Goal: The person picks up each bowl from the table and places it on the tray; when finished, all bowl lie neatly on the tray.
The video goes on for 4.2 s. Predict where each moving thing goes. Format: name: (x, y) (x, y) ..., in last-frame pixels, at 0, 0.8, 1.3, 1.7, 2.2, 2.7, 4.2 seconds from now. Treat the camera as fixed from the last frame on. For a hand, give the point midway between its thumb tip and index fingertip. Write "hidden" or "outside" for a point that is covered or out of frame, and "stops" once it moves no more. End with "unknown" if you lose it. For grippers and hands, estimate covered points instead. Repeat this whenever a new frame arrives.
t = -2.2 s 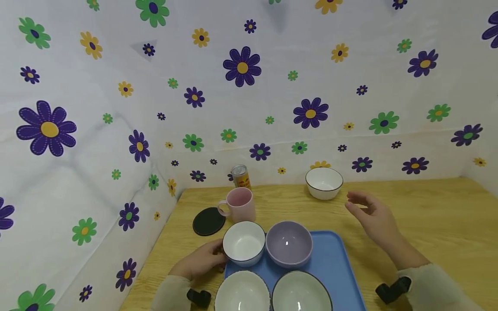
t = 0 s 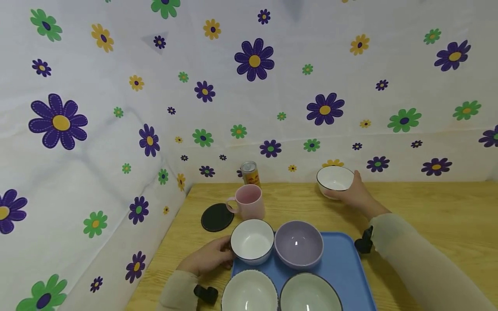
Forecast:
white bowl with dark rim: (335, 182) (336, 183) (342, 190) (346, 200) (353, 208) (354, 224) (356, 266)
right hand: (339, 179) (336, 180) (343, 187) (344, 195) (353, 202) (357, 219) (360, 259)

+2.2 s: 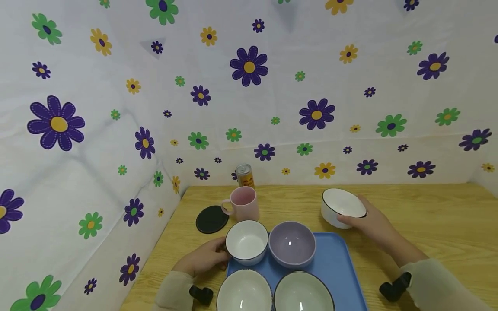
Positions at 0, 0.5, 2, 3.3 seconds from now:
white bowl with dark rim: (343, 208) (344, 223) (345, 264) (340, 269)
right hand: (344, 203) (347, 219) (350, 257) (346, 264)

